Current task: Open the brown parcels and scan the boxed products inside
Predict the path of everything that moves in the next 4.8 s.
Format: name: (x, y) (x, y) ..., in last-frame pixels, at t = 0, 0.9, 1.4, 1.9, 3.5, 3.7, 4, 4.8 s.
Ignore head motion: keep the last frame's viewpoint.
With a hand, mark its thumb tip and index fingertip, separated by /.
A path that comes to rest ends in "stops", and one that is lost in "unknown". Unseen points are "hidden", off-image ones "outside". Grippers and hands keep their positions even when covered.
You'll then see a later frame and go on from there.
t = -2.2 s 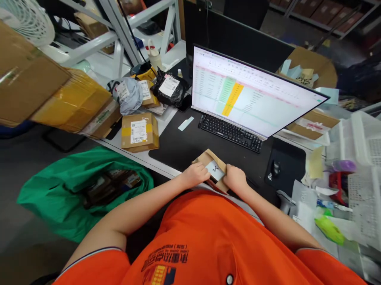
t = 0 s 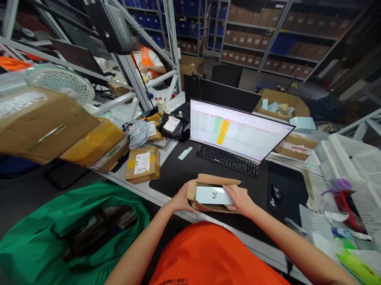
brown cardboard parcel: (215, 195) (189, 180) (174, 173) (180, 175) stops
pale blue beauty product box: (213, 195) (213, 201) (264, 183) (228, 187) (219, 191) (218, 192) (214, 196) (219, 207)
grey handheld barcode scanner: (295, 229) (295, 229) (295, 229) (295, 229) hidden (263, 197) (293, 226) (295, 224)
right hand: (226, 203)/(220, 185) (224, 208)/(216, 191) (278, 191)/(279, 177) (241, 202)/(243, 187) unknown

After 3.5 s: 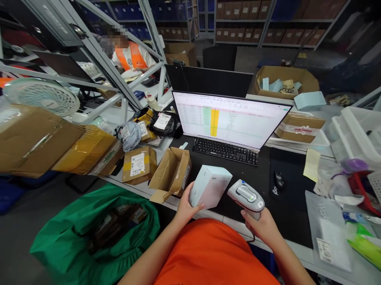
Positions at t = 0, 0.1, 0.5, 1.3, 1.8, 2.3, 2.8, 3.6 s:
pale blue beauty product box: (210, 187) (209, 188) (207, 192) (214, 202) stops
grey handheld barcode scanner: hidden (258, 189) (296, 215) (298, 212) stops
black computer mouse: (279, 180) (279, 180) (279, 180) (275, 176) (279, 176) (280, 176) (269, 171) (280, 174)
left hand: (204, 203)/(194, 182) (204, 204)/(194, 184) (200, 208)/(197, 188) (199, 214)/(203, 194) (200, 211)/(202, 194) stops

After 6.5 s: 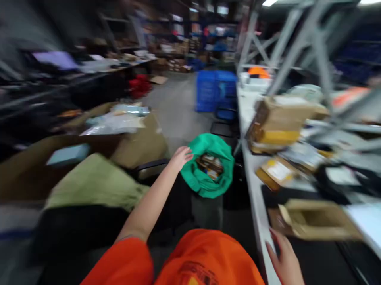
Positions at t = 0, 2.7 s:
left hand: (190, 145)/(191, 145) (69, 195)/(71, 182)
right hand: (267, 240)/(267, 227) (211, 284)/(211, 274)

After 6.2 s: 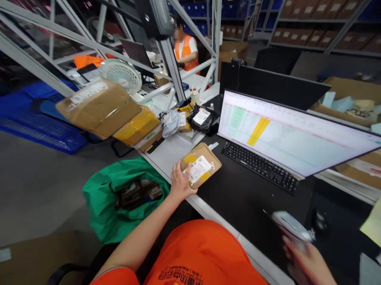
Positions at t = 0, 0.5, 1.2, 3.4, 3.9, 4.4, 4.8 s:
grey handheld barcode scanner: (293, 228) (226, 207) (237, 219) (240, 219) (302, 255) outside outside
brown parcel with yellow tape: (200, 165) (222, 182) (228, 187) (227, 189) (230, 197) (229, 203) (226, 196)
left hand: (194, 188)/(189, 164) (210, 205)/(208, 176) (217, 206)/(221, 179) (206, 184)/(215, 182) (223, 205)/(224, 186) (213, 201)/(236, 188) (216, 198)/(231, 191)
right hand: (279, 233)/(279, 239) (231, 224)/(227, 220) (243, 238)/(239, 231) (243, 236)/(242, 232) unknown

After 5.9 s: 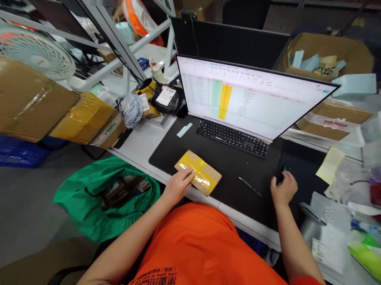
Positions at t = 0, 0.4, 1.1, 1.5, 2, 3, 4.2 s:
brown parcel with yellow tape: (198, 173) (197, 174) (189, 175) (192, 174) (195, 173) (197, 180) (180, 163)
slim black utility knife: (250, 187) (251, 187) (189, 163) (205, 179) (233, 167) (224, 168) (203, 189)
left hand: (190, 182)/(195, 175) (190, 184)/(191, 178) (189, 185)/(187, 180) (189, 184)/(185, 182) (191, 175)/(198, 174) (196, 174)/(203, 163) (170, 167)/(160, 151)
right hand: (273, 179)/(282, 173) (253, 194)/(251, 188) (189, 170)/(186, 161) (210, 186)/(202, 177) (220, 178)/(229, 167) (221, 174)/(222, 168) (214, 193)/(212, 183)

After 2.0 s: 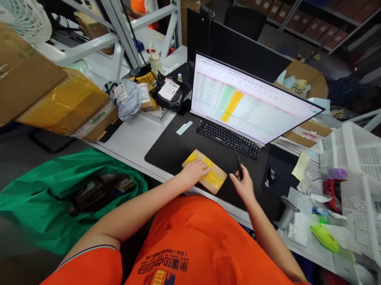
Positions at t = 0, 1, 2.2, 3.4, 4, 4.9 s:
brown parcel with yellow tape: (205, 172) (208, 178) (189, 162) (197, 159) (195, 160) (192, 162)
pale blue beauty product box: hidden hidden (187, 162) (196, 159) (198, 158) (192, 157)
slim black utility knife: (239, 166) (229, 167) (215, 187) (222, 180) (248, 190) (257, 166)
left hand: (202, 174)/(209, 172) (206, 173)/(213, 162) (180, 165)/(168, 148) (189, 165)/(185, 157) (188, 165)/(188, 160) (179, 146)/(181, 140)
right hand: (232, 176)/(237, 166) (230, 173)/(228, 167) (229, 190)/(225, 181) (229, 189)/(227, 182) (250, 192)/(247, 185) (186, 185)/(182, 174)

